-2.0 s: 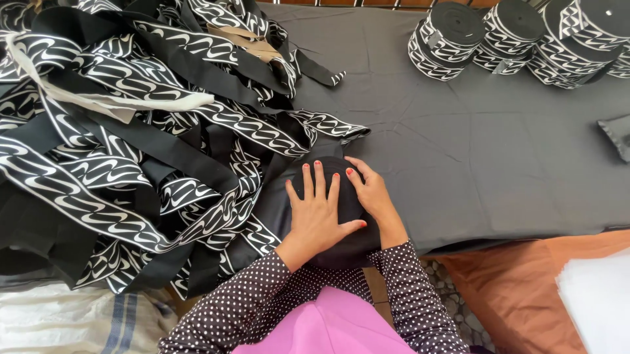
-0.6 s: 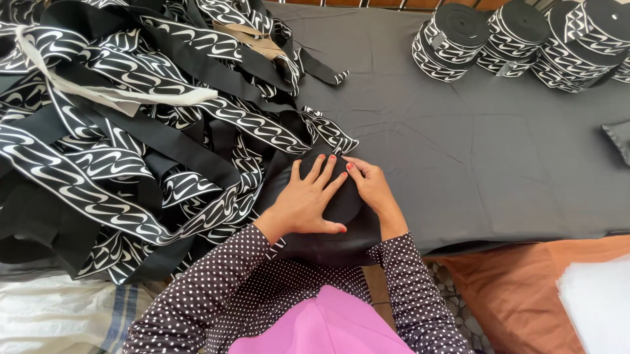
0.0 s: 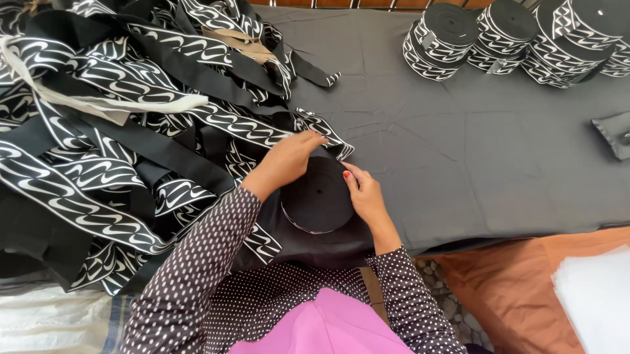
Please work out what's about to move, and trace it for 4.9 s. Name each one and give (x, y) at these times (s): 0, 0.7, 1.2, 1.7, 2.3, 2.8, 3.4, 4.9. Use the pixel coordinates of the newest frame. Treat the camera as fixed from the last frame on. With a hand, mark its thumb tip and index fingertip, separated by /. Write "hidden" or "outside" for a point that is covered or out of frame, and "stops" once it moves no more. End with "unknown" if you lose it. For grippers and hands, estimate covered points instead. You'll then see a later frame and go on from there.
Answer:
loose black-and-white patterned elastic band: (320, 133) (307, 130) (296, 157) (272, 148) (269, 135) (269, 135) (269, 135) (276, 135)
left hand: (307, 150)/(324, 143) (319, 129)/(319, 130) (305, 173)/(306, 161) (255, 159)/(263, 147) (312, 210)/(311, 147) (342, 220)/(316, 176) (344, 233)/(324, 176) (345, 237)/(330, 184)
right hand: (346, 172)/(341, 161) (347, 174)/(343, 164) (348, 173)/(343, 163) (347, 174)/(342, 164) (346, 173)/(341, 163) (347, 177)/(339, 160) (348, 169)/(340, 154) (333, 154)/(329, 153)

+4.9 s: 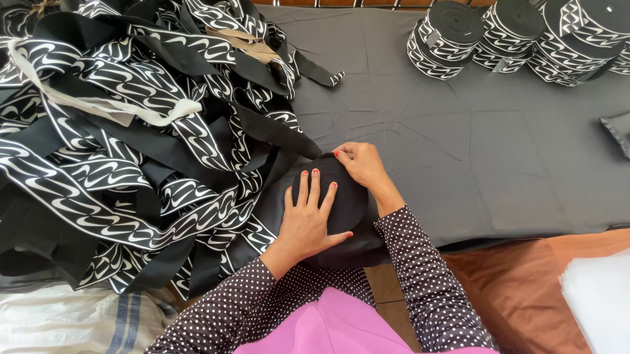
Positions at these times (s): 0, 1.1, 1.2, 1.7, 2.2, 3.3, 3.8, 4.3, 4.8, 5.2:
loose black-and-white patterned elastic band: (281, 135) (282, 134) (283, 134) (288, 138) (288, 138) (288, 138) (285, 139) (286, 144) (291, 148) (291, 148)
left hand: (349, 237)/(334, 183) (349, 236)/(334, 185) (349, 236)/(334, 185) (346, 241)/(337, 188) (332, 244)/(341, 191) (338, 236)/(341, 188) (287, 161)/(301, 147) (292, 173)/(290, 171) (303, 186)/(300, 162) (315, 220)/(297, 167)
right hand: (338, 153)/(333, 153) (330, 157)/(327, 153) (331, 158)/(326, 156) (334, 171)/(326, 158) (343, 171)/(335, 161) (338, 165)/(330, 155) (337, 165)/(331, 155) (335, 165)/(327, 155) (334, 167)/(324, 156) (314, 183)/(321, 150)

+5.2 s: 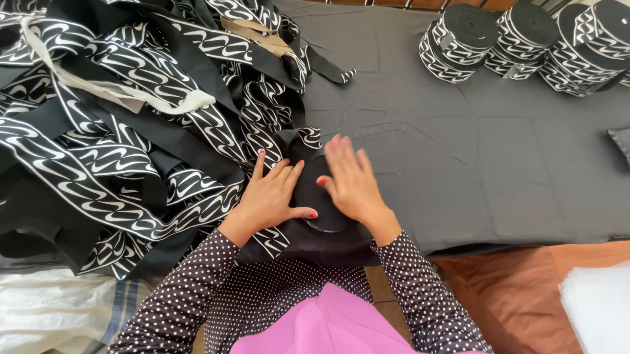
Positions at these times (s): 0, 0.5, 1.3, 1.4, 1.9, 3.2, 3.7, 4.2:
loose black-and-white patterned elastic band: (295, 142) (295, 142) (308, 115) (304, 123) (304, 123) (304, 123) (304, 123) (288, 115)
left hand: (318, 216)/(302, 162) (315, 216)/(300, 163) (313, 215)/(299, 165) (313, 215)/(299, 166) (315, 215)/(296, 172) (323, 218)/(319, 182) (295, 167)/(299, 151) (241, 85)/(246, 91)
right hand: (319, 179)/(327, 146) (327, 165)/(341, 137) (325, 118)/(338, 86) (332, 123)/(353, 76) (320, 175)/(315, 153) (334, 169)/(329, 156) (342, 167)/(338, 156) (346, 165)/(337, 156)

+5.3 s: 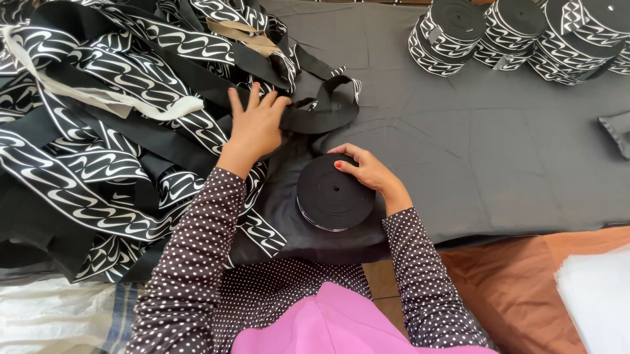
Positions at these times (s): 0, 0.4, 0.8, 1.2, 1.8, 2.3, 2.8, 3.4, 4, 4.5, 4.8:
loose black-and-white patterned elastic band: (310, 116) (313, 107) (360, 130) (286, 74) (315, 99) stops
left hand: (278, 133)/(288, 104) (289, 113)/(282, 110) (377, 106)/(380, 121) (259, 51)/(231, 48) (319, 203)/(298, 175) (318, 170)/(318, 152) (318, 169)/(316, 151) (333, 207)/(319, 174) (326, 204)/(328, 162) (349, 222)/(326, 180) (349, 223)/(326, 179)
right hand: (334, 166)/(329, 154) (335, 166)/(330, 155) (334, 170)/(341, 160) (337, 163)/(328, 155) (335, 163)/(329, 151) (354, 173)/(355, 160) (336, 155)/(325, 149) (343, 157)/(330, 149) stops

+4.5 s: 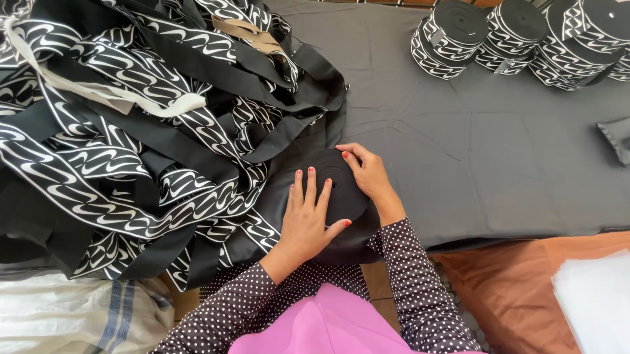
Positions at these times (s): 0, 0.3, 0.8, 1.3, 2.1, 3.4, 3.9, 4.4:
left hand: (350, 224)/(327, 181) (350, 225)/(328, 181) (329, 237)/(329, 189) (356, 246)/(328, 192) (319, 241)/(333, 189) (331, 233)/(341, 186) (354, 227)/(351, 188) (345, 233)/(352, 196)
right hand: (343, 153)/(337, 147) (344, 154)/(334, 147) (342, 167)/(335, 156) (338, 163)/(327, 156) (336, 165)/(329, 154) (343, 161)/(334, 152) (336, 154)/(330, 148) (345, 158)/(331, 150)

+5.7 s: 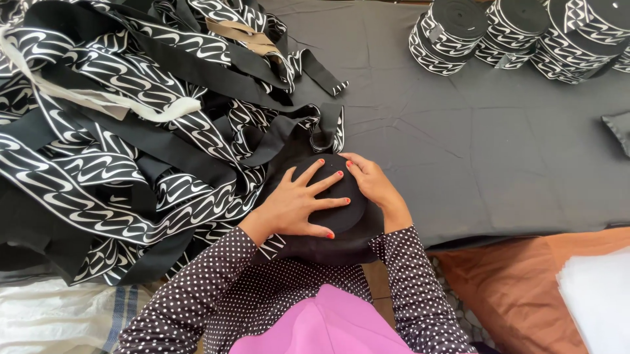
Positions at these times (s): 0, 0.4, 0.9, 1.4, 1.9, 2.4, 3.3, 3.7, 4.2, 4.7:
loose black-and-white patterned elastic band: (323, 124) (328, 121) (302, 110) (234, 94) (280, 118) (280, 118) (287, 130) (253, 161) (273, 150) (273, 150)
left hand: (332, 239)/(348, 201) (327, 148)/(332, 134) (293, 82)/(283, 71) (200, 54)/(172, 32) (337, 209)/(312, 175) (324, 206)/(322, 167) (268, 120)/(270, 128) (233, 175)/(231, 179) (320, 229)/(295, 196) (317, 199)/(304, 165)
right hand: (347, 163)/(336, 155) (338, 155)/(330, 152) (339, 156)/(330, 153) (340, 156)/(330, 158) (342, 156)/(330, 151) (341, 154)/(329, 147) (331, 147)/(324, 146) (333, 149)/(325, 147) (344, 148)/(336, 146) (352, 150)/(342, 143)

